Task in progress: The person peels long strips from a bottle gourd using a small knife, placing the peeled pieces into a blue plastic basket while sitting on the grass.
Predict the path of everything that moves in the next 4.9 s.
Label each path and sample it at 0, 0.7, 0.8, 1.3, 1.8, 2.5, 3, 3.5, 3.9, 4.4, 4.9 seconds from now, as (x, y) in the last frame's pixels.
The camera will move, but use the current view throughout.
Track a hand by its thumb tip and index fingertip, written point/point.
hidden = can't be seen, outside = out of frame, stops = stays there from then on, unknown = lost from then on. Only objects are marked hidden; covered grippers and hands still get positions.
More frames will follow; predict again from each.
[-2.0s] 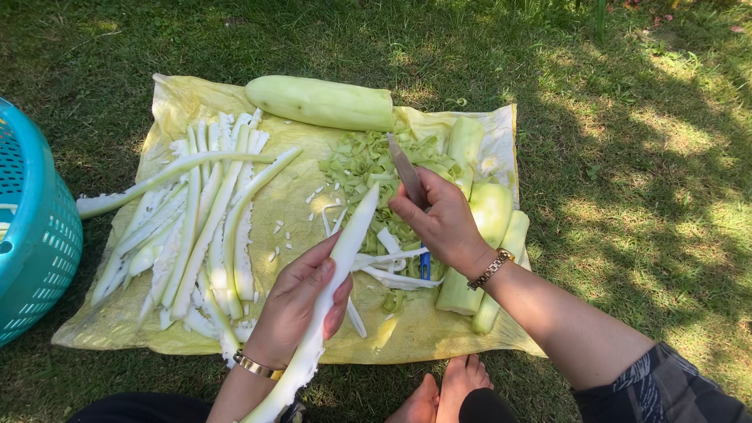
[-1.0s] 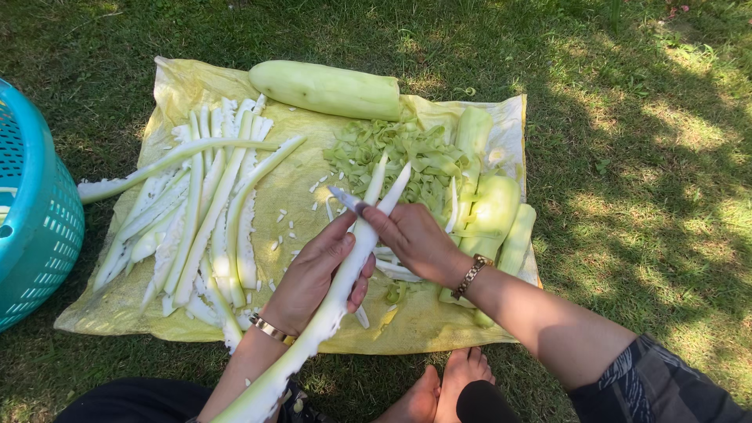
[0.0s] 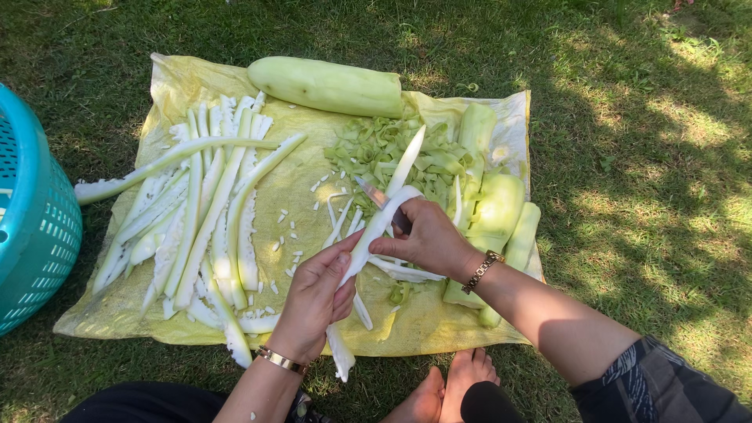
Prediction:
red-handled knife: (390, 211) (372, 212) (381, 211) (391, 243) (383, 239) (357, 267) (349, 234) (414, 207) (393, 178) (385, 210) (414, 188)
long gourd strip with pointed tip: (362, 247) (357, 249) (361, 246) (363, 251) (363, 244) (359, 232) (362, 224) (335, 198) (306, 188) (375, 230) (364, 225)
left hand: (347, 256)/(368, 237) (346, 260)/(361, 242) (345, 272)/(357, 251) (341, 266)/(358, 251) (344, 259)/(361, 243) (281, 233)/(356, 225) (327, 228)/(358, 204) (320, 186)/(321, 173) (280, 155)/(311, 178) (361, 222)/(375, 248) (358, 240)/(370, 206)
right hand: (370, 249)/(400, 234) (371, 215)/(384, 243) (382, 212)/(394, 239) (366, 241)/(384, 253) (362, 260)/(389, 258) (333, 305)/(370, 285) (346, 247)/(361, 263) (406, 173)/(405, 189) (367, 206)/(385, 189) (360, 254)/(389, 225) (378, 236)/(394, 169)

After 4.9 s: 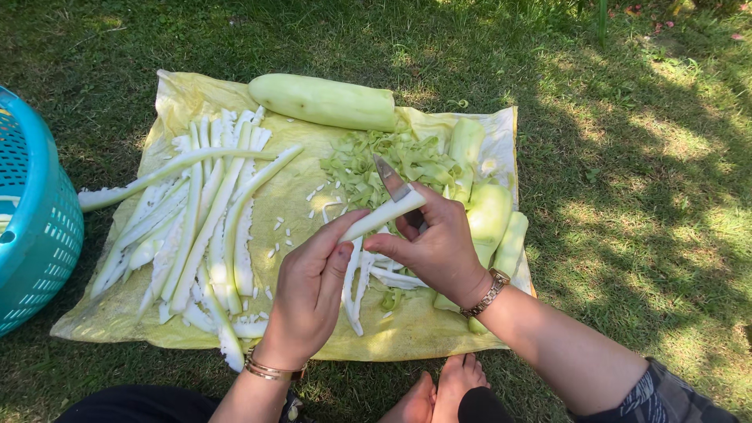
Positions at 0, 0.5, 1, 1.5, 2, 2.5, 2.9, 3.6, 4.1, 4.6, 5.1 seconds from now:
red-handled knife: (403, 197) (379, 224) (379, 204) (376, 229) (355, 242) (381, 230) (353, 244) (384, 238) (369, 226) (375, 245) (376, 211)
long gourd strip with pointed tip: (355, 231) (359, 239) (355, 239) (367, 241) (369, 241) (368, 242) (366, 247) (369, 249) (364, 242) (369, 247) (363, 234)
left hand: (349, 246)/(361, 214) (355, 250)/(360, 220) (342, 258)/(358, 235) (350, 270)/(355, 242) (358, 257)/(364, 237) (351, 272)/(356, 241) (358, 267)/(363, 235) (354, 274)/(359, 249) (351, 268)/(358, 243) (354, 271)/(360, 246) (341, 264)/(346, 245)
right hand: (369, 243)/(385, 180) (364, 242)/(364, 223) (385, 208)/(387, 232) (353, 260)/(355, 211) (367, 244)/(357, 249) (356, 266)/(362, 205) (361, 258)/(366, 260) (360, 266)/(368, 230) (379, 235)/(383, 261) (360, 262)/(362, 239) (382, 224)/(389, 248)

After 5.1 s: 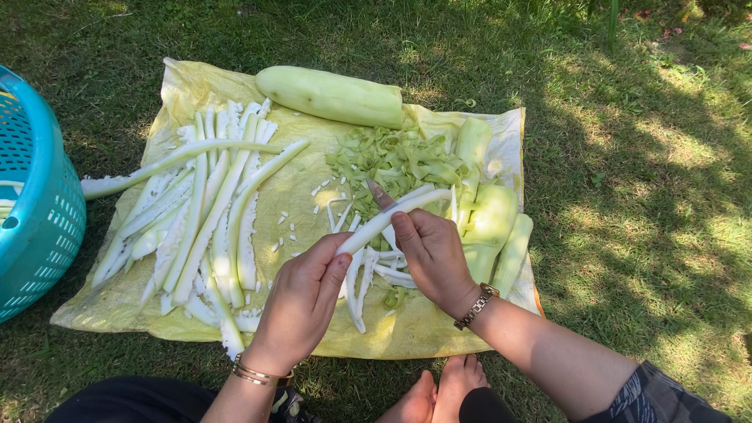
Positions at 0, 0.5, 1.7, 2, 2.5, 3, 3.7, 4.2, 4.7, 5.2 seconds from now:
red-handled knife: (387, 203) (365, 235) (356, 235) (318, 193) (70, 113) outside (218, 217) (325, 240) (372, 252) (409, 220)
long gourd strip with pointed tip: (374, 227) (379, 236) (312, 198) (275, 183) (64, 115) outside outside outside outside hidden
long gourd strip with blunt end: (220, 201) (220, 201) (220, 201) (220, 201) (220, 201) (220, 201) (220, 201) (220, 201) (265, 224) (228, 197)
left hand: (351, 257)/(356, 237) (357, 257)/(366, 232) (300, 214)/(306, 241) (250, 219)/(257, 244) (68, 241)/(83, 225) outside (181, 244)/(165, 218) (228, 232)/(225, 210) (267, 226)/(268, 224) (278, 207)/(292, 181)
right hand: (392, 217)/(398, 241) (365, 251)/(367, 248) (345, 244)/(358, 267) (278, 143)/(272, 167) outside outside (186, 238)/(191, 226) (297, 250)/(300, 240) (342, 257)/(345, 251) (381, 228)/(379, 213)

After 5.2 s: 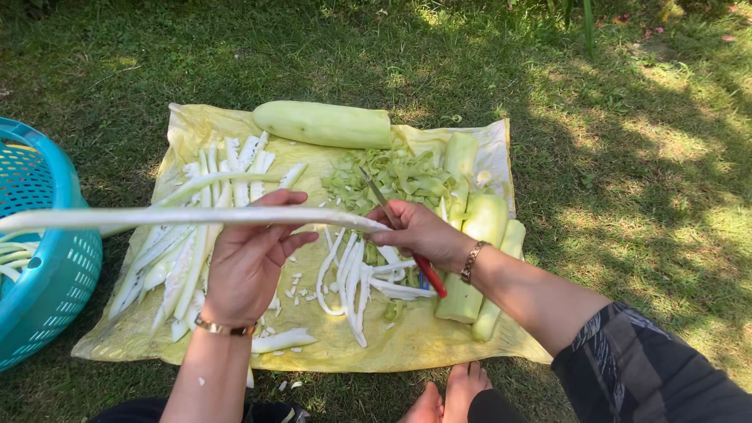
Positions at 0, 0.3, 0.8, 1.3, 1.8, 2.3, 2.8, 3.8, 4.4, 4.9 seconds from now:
red-handled knife: (399, 229) (384, 211) (389, 195) (377, 212) (347, 225) (392, 201) (372, 228) (350, 232) (371, 211) (342, 237)
long gourd strip with blunt end: (223, 216) (354, 319) (322, 318) (336, 324) (359, 303) (350, 269) (338, 268) (342, 256) (334, 254) (337, 250)
left hand: (274, 226)/(286, 202) (334, 245)/(367, 239) (336, 243)/(352, 222) (356, 258)/(371, 230) (351, 240)/(364, 229) (356, 269)/(362, 234) (351, 263)/(353, 230) (353, 253)/(358, 226) (345, 269)/(346, 232) (350, 258)/(349, 228)
right hand: (373, 239)/(371, 225) (384, 247)/(372, 232) (384, 245)/(412, 201) (376, 252)/(401, 215) (359, 233)/(374, 240) (380, 215)/(404, 222) (355, 245)/(381, 247) (358, 245)/(375, 253) (355, 239)/(387, 235) (350, 247)/(356, 251)

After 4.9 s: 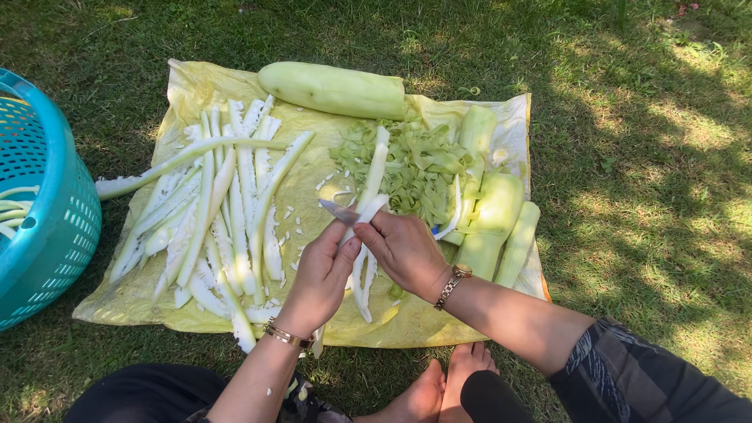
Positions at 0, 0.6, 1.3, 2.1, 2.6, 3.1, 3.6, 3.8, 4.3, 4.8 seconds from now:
red-handled knife: (350, 217) (379, 202) (368, 197) (348, 230) (353, 248) (350, 252) (364, 227) (410, 258) (435, 181) (425, 140)
long gourd strip with blunt end: (356, 229) (359, 237) (361, 239) (356, 231) (363, 214) (336, 206) (328, 187) (363, 210) (400, 184) (363, 214)
left hand: (358, 239)/(358, 208) (357, 260)/(357, 223) (366, 263)/(370, 226) (358, 258)/(367, 241) (321, 239)/(353, 232) (261, 219)/(333, 187) (323, 190)/(340, 182) (360, 218)/(377, 211) (363, 270)/(361, 273) (354, 197)/(361, 234)
right hand: (359, 228)/(364, 232) (365, 241)/(391, 226) (379, 198)/(384, 229) (359, 238)/(369, 252) (334, 282)/(361, 265) (331, 296)/(370, 269) (360, 239)/(362, 254) (391, 191)/(373, 212) (415, 142)/(407, 153) (419, 157)/(419, 161)

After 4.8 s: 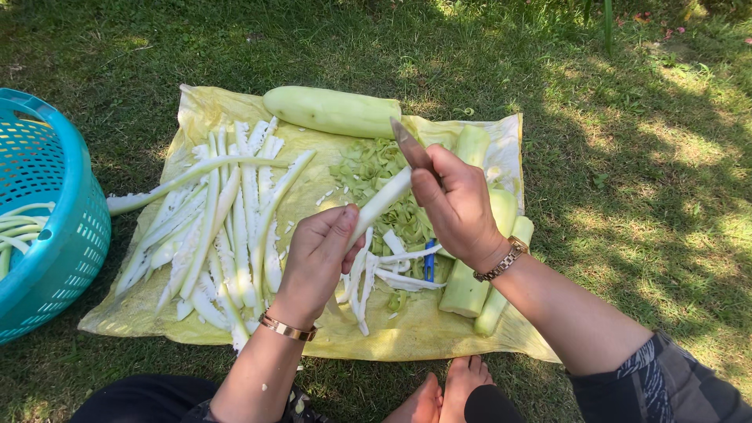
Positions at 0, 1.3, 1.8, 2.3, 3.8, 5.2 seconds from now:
red-handled knife: (416, 155) (392, 194) (367, 215) (408, 199) (372, 213) (373, 189)
long gourd strip with blunt end: (358, 226) (360, 256) (357, 247) (362, 241) (362, 228) (371, 210)
left hand: (350, 209)/(358, 245) (362, 220)/(364, 256) (356, 216)/(374, 235) (362, 250)/(369, 213) (357, 246)/(362, 212) (357, 233)/(366, 204)
right hand: (410, 171)/(411, 175) (355, 257)/(376, 180) (359, 242)/(368, 231) (367, 246)/(389, 176) (356, 235)/(356, 205) (387, 202)/(387, 225)

